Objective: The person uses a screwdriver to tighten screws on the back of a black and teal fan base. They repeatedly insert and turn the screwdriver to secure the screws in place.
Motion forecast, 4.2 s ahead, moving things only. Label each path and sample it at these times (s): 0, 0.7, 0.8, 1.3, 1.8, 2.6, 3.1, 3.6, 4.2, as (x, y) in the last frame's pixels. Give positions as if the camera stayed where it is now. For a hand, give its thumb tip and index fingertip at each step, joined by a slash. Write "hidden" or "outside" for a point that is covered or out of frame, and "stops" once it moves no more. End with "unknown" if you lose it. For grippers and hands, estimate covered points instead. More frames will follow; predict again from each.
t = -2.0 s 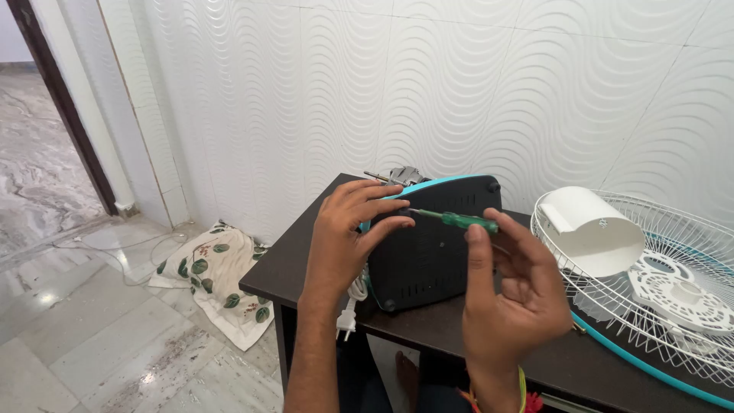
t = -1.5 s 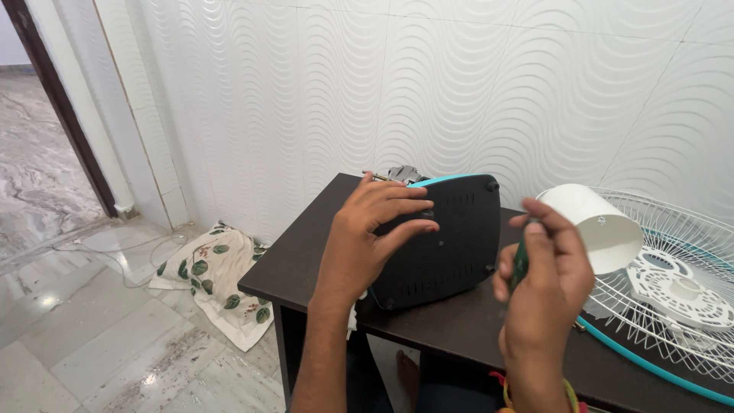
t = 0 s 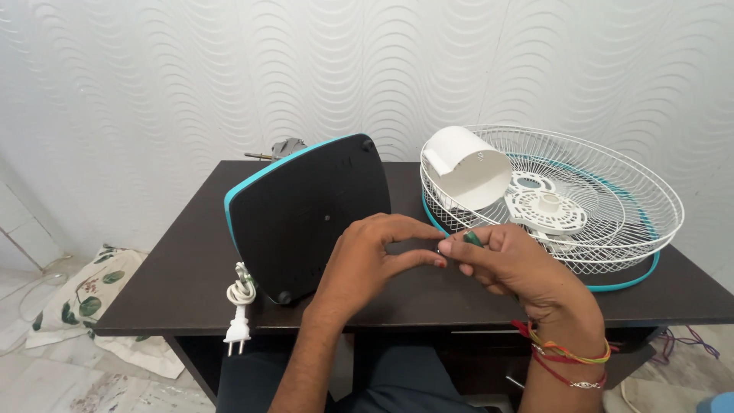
green screwdriver: (474, 241) (499, 271) (499, 271) (494, 256) (530, 252) (535, 252) (535, 251) (530, 258) (527, 291)
left hand: (441, 262)/(436, 239) (452, 256)/(453, 252) (452, 253)/(454, 251) (453, 253)/(458, 255) (441, 270)/(435, 268) (442, 261)/(435, 261) (461, 257)/(454, 259) (460, 260)/(455, 258) (453, 254)/(445, 256)
right hand: (447, 244)/(463, 267) (472, 245)/(485, 270) (473, 247)/(485, 270) (469, 253)/(468, 265) (502, 240)/(509, 270) (505, 238)/(503, 259) (507, 240)/(505, 254) (501, 249)/(504, 274) (500, 271)/(502, 276)

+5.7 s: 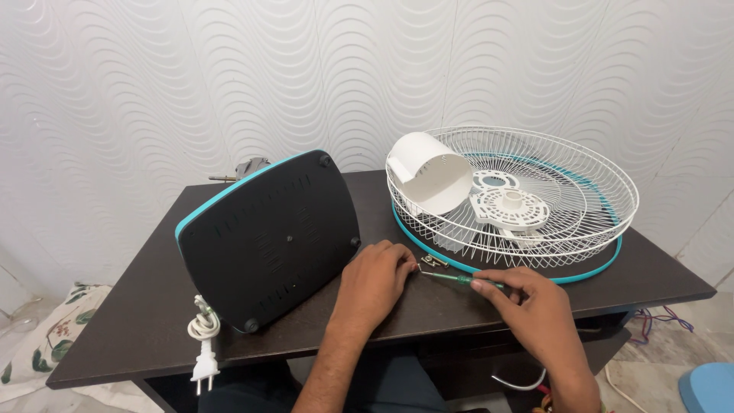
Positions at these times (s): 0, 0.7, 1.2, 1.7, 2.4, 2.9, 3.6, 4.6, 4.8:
green screwdriver: (464, 279) (467, 272) (474, 273) (460, 254) (381, 187) (367, 204) (362, 209) (359, 196) (356, 198)
black and teal fan base: (270, 239) (270, 239) (270, 239) (270, 239) (277, 245) (249, 256) (262, 263) stops
left hand: (413, 266)/(406, 267) (419, 262)/(412, 262) (418, 265)/(414, 264) (395, 250)/(391, 243) (328, 202)/(308, 167) (302, 221)/(299, 177) (319, 226)/(314, 182) (322, 200)/(318, 185) (321, 197)/(319, 186)
right hand: (476, 287)/(476, 276) (477, 284)/(479, 270) (485, 282)/(488, 267) (475, 258)/(477, 246) (392, 187)/(399, 182) (373, 210)/(387, 210) (369, 217)/(382, 215) (364, 205)/(358, 184) (358, 210)/(358, 184)

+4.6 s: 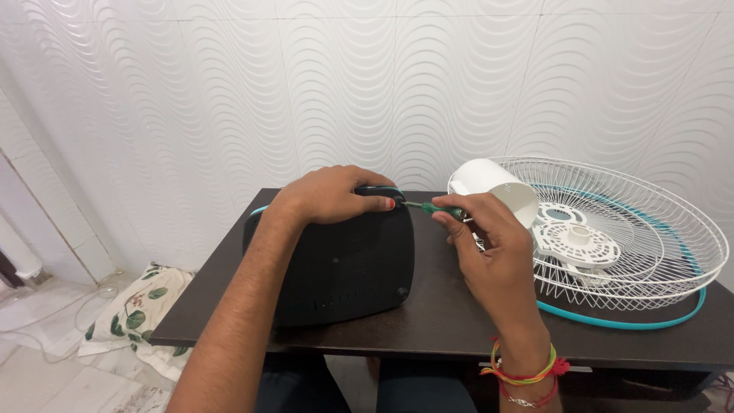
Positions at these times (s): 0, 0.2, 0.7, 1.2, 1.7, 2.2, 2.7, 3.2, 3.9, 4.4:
right hand: (437, 216)/(434, 197) (432, 221)/(435, 197) (450, 212)/(462, 200) (452, 212)/(462, 213) (441, 215)/(457, 197) (449, 213)/(460, 210) (439, 218)/(454, 201) (446, 217)/(461, 195) (451, 213)/(462, 190) (448, 215)/(465, 201)

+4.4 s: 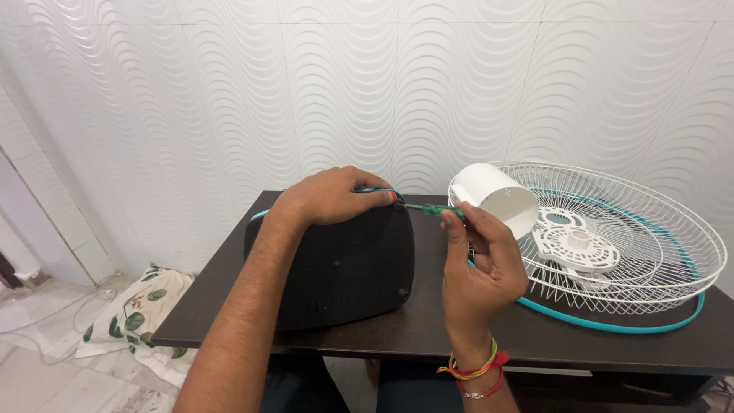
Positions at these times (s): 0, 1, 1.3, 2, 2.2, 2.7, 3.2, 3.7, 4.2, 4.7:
right hand: (448, 217)/(464, 203) (451, 217)/(461, 212) (447, 221)/(459, 212) (446, 220)/(460, 218) (444, 220)/(460, 219) (442, 223)/(458, 223) stops

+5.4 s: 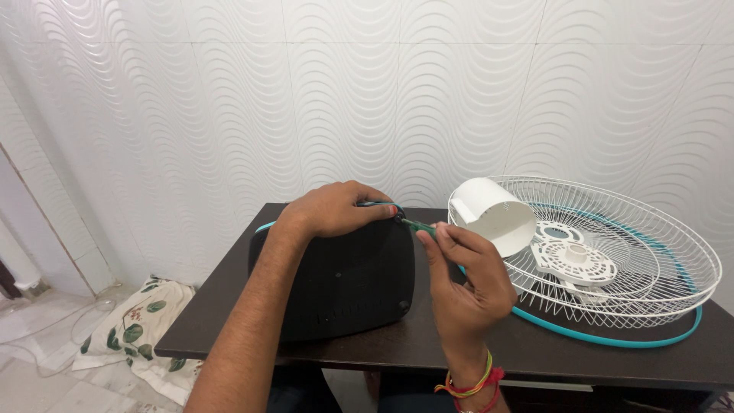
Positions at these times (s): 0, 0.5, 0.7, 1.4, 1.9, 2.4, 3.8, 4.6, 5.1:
right hand: (423, 237)/(437, 232) (430, 235)/(442, 228) (437, 234)/(447, 224) (433, 237)/(454, 216) (431, 235)/(443, 227) (440, 234)/(451, 219) (430, 237)/(449, 217) stops

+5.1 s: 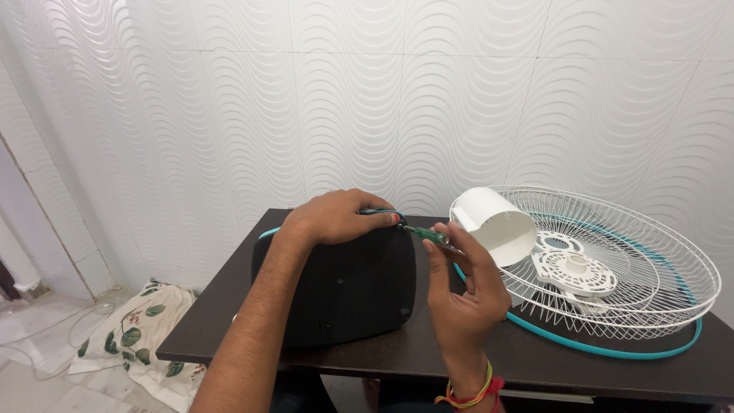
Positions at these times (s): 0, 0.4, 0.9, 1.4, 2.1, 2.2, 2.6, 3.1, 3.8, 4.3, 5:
left hand: (395, 220)/(386, 219) (394, 220)/(385, 219) (395, 221)/(386, 220) (400, 231)/(416, 214) (403, 226)/(409, 217) stops
right hand: (431, 247)/(452, 226) (429, 245)/(442, 228) (432, 247)/(446, 227) (437, 246)/(449, 226) (438, 245)/(450, 229) (440, 246)/(452, 228) (441, 246)/(455, 228) (437, 246)/(447, 227) (441, 244)/(451, 230) (423, 250)/(443, 239) (433, 253)/(440, 235)

